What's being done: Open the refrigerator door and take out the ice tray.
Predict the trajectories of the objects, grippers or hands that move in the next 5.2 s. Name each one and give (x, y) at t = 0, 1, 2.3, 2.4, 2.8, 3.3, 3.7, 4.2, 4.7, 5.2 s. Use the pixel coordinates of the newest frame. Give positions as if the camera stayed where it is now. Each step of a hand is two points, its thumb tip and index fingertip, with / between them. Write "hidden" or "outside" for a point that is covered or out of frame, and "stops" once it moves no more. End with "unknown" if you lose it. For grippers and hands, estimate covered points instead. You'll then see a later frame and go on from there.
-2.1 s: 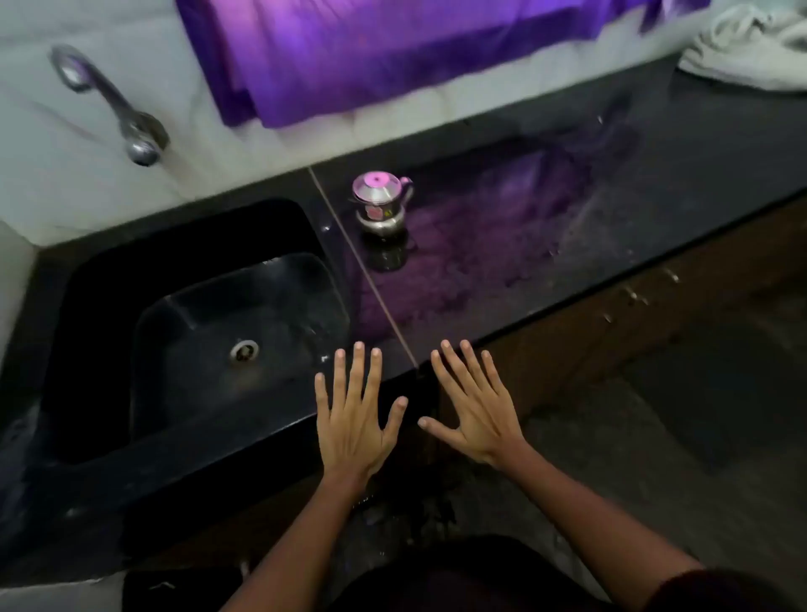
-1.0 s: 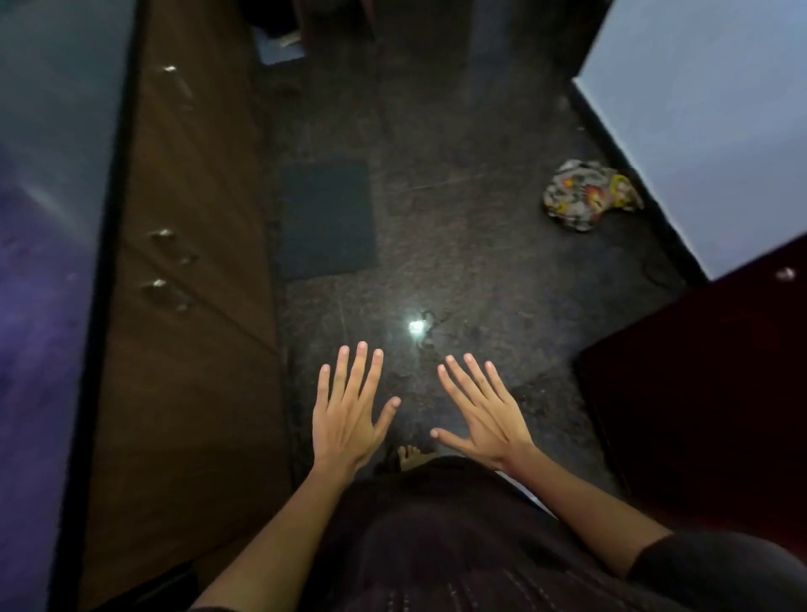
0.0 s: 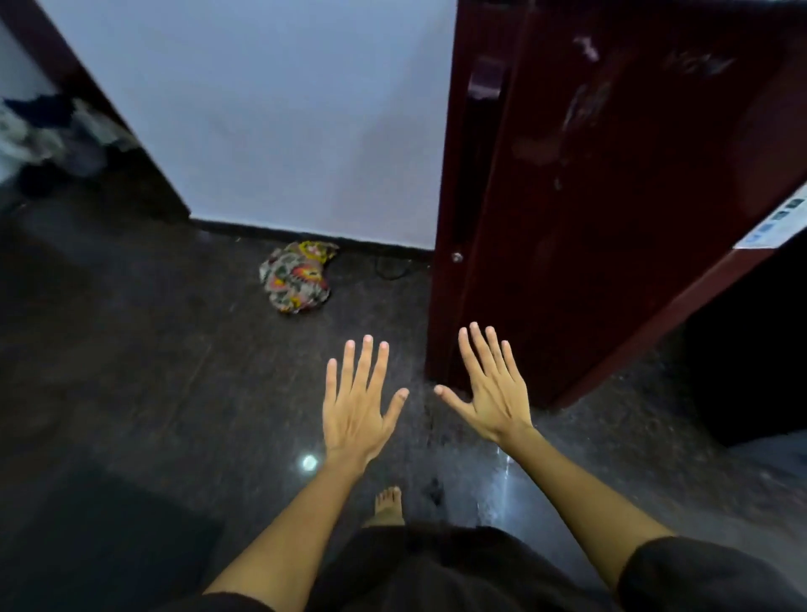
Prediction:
maroon refrigerator door: (593, 177) (596, 186) (607, 239) (605, 252) (645, 322) (714, 401) (787, 443) outside outside outside
left hand: (400, 376)/(376, 334) (425, 162)/(403, 109) (438, 213)/(411, 146) (457, 235)/(430, 168) (585, 379)/(584, 313) outside outside outside outside outside
right hand: (437, 372)/(469, 323) (457, 151)/(500, 133) (471, 235)/(515, 201) (486, 263)/(540, 224) (624, 418)/(723, 370) outside outside outside outside outside

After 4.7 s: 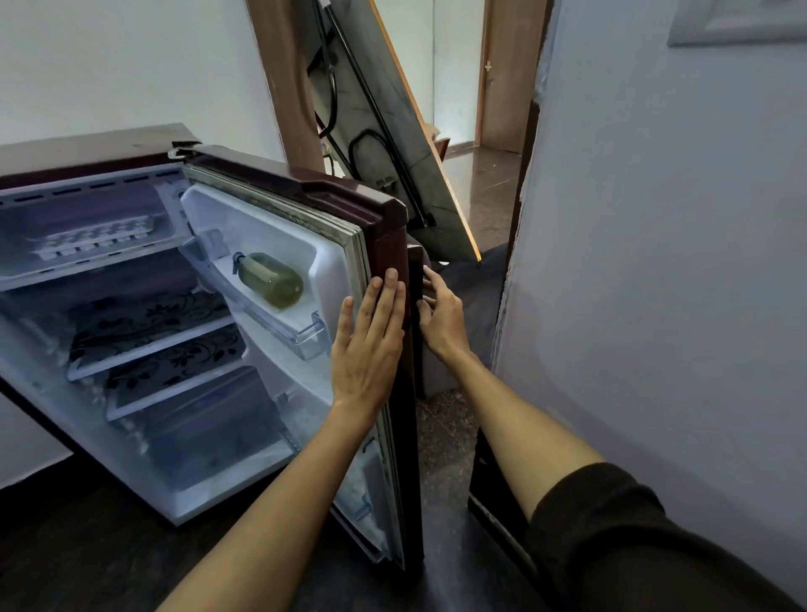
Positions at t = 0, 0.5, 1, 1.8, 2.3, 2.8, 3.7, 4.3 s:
maroon refrigerator door: (322, 347) (329, 321) stops
white plastic ice tray: (95, 237) (95, 237) (95, 237) (95, 237) (95, 237) (99, 235) (61, 277) (83, 438)
left hand: (394, 323)/(399, 279) (381, 409)/(372, 365) (217, 493)/(179, 455) (14, 341)/outside (31, 258)/(4, 247) (32, 241)/(29, 244) outside outside
right hand: (423, 303)/(424, 268) (429, 387)/(435, 352) (284, 477)/(289, 442) (59, 343)/(73, 319) (112, 238)/(119, 228) (150, 220)/(156, 218) (124, 275)/(138, 262) (147, 445)/(160, 425)

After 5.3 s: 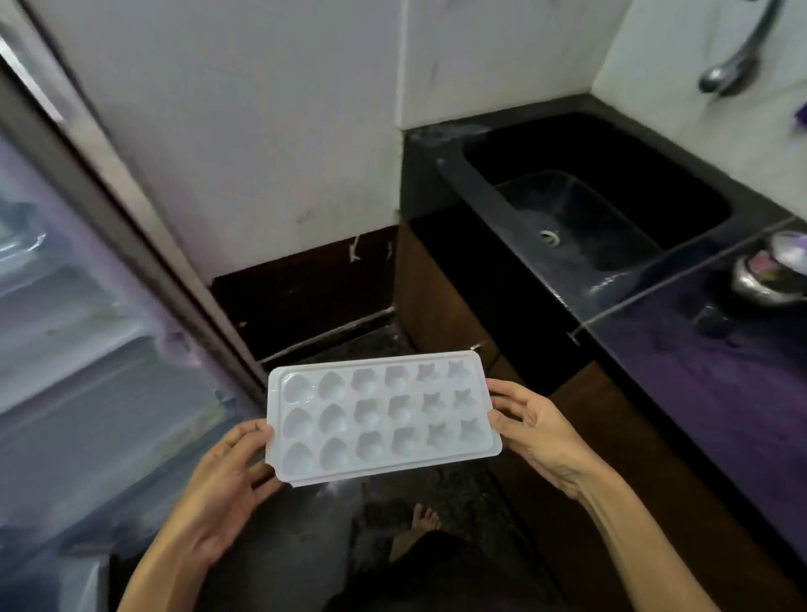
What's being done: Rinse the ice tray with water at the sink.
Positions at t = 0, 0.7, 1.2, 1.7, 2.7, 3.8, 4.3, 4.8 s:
white plastic ice tray: (382, 416) (527, 279) (570, 181) (595, 148) (603, 121) (605, 121) (597, 125) (610, 131)
chrome tap knob: (716, 81) (716, 81) (716, 81) (716, 81) (703, 85) (704, 75) (706, 67) (706, 67)
left hand: (279, 421)/(285, 422) (458, 236)/(475, 247) (537, 132)/(555, 150) (565, 112)/(574, 131) (571, 88)/(583, 99) (573, 88)/(584, 98) (566, 91)/(578, 101) (579, 92)/(587, 112)
right hand: (485, 411)/(481, 382) (607, 316)/(595, 303) (619, 233)/(615, 223) (715, 119)/(708, 141) (700, 72)/(701, 75) (701, 72)/(703, 72) (714, 77)/(703, 101) (598, 130)/(636, 124)

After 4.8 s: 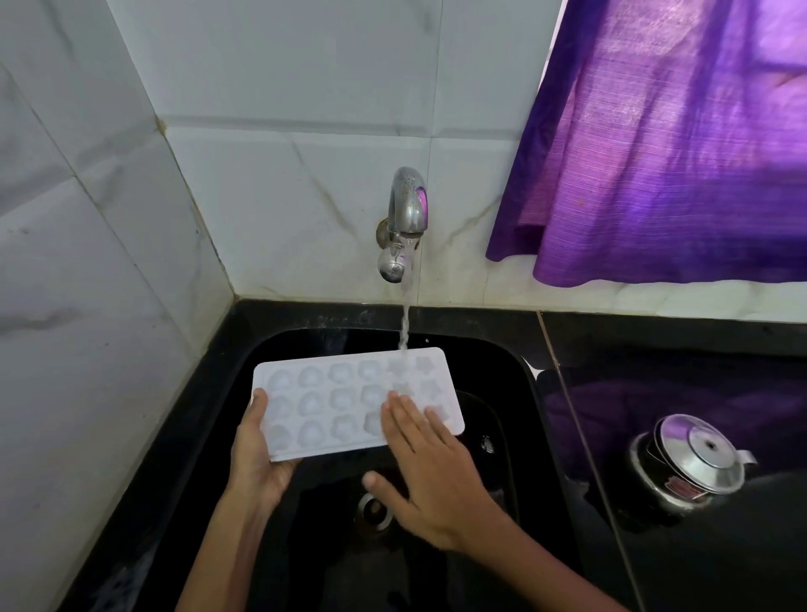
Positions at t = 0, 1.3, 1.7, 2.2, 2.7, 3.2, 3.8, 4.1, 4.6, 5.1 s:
white plastic ice tray: (357, 403) (391, 407) (394, 404) (413, 400) (419, 392) (416, 391) (381, 440) (375, 486) (398, 538) (415, 544)
left hand: (263, 387)/(293, 383) (305, 387)/(336, 385) (306, 386)/(339, 384) (319, 380)/(361, 381) (317, 374)/(364, 374) (315, 379)/(358, 381) (271, 429)/(315, 423) (266, 464)/(313, 473) (261, 496)/(319, 508) (304, 504)/(335, 508)
right hand: (370, 467)/(393, 393) (382, 410)/(407, 354) (413, 427)/(410, 374) (395, 438)/(394, 382) (383, 421)/(380, 372) (358, 449)/(339, 403) (432, 496)/(415, 440) (461, 523)/(441, 482) (486, 506)/(477, 495) (503, 487)/(502, 452)

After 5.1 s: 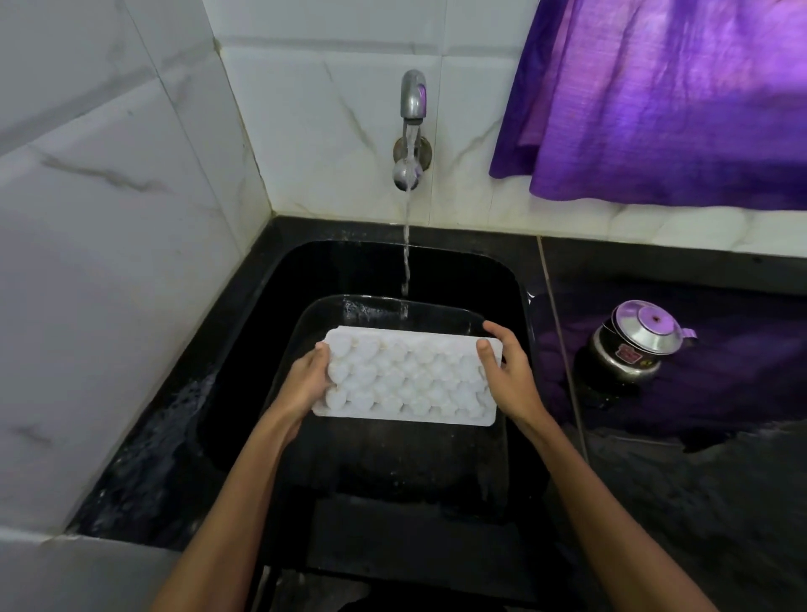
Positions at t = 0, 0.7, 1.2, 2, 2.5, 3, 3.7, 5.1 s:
white plastic ice tray: (406, 376) (394, 277) (398, 269) (393, 280) (424, 275) (422, 278) (403, 278) (411, 368)
left hand: (324, 337)/(347, 352) (319, 257)/(333, 266) (326, 249)/(341, 259) (318, 252)/(335, 265) (345, 252)/(363, 263) (342, 254)/(363, 265) (325, 258)/(342, 267) (314, 361)/(334, 350)
right hand: (477, 338)/(480, 320) (391, 264)/(405, 231) (387, 250)/(412, 224) (382, 286)/(392, 250) (353, 272)/(359, 239) (342, 269)/(346, 237) (355, 319)/(346, 293) (494, 386)/(495, 383)

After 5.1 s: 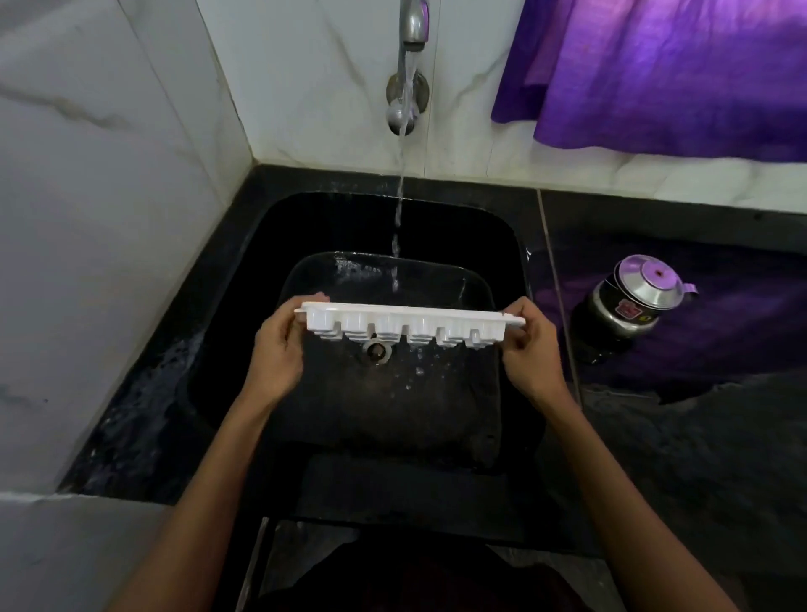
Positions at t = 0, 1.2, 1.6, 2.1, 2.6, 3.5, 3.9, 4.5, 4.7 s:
white plastic ice tray: (409, 323) (403, 318) (372, 254) (343, 238) (340, 224) (341, 227) (339, 220) (339, 219) (332, 212)
left hand: (308, 317)/(329, 305) (299, 321)/(301, 282) (276, 234)/(305, 233) (257, 224)/(274, 223) (251, 213)/(266, 208) (253, 217)/(265, 213) (254, 213)/(267, 209) (254, 215)/(265, 211) (248, 216)/(259, 212)
right hand: (492, 341)/(495, 338) (499, 323)/(489, 307) (459, 254)/(465, 228) (394, 232)/(404, 217) (393, 220)/(399, 206) (399, 235)/(406, 225) (396, 254)/(405, 210) (395, 251)/(404, 206) (392, 236)/(407, 206)

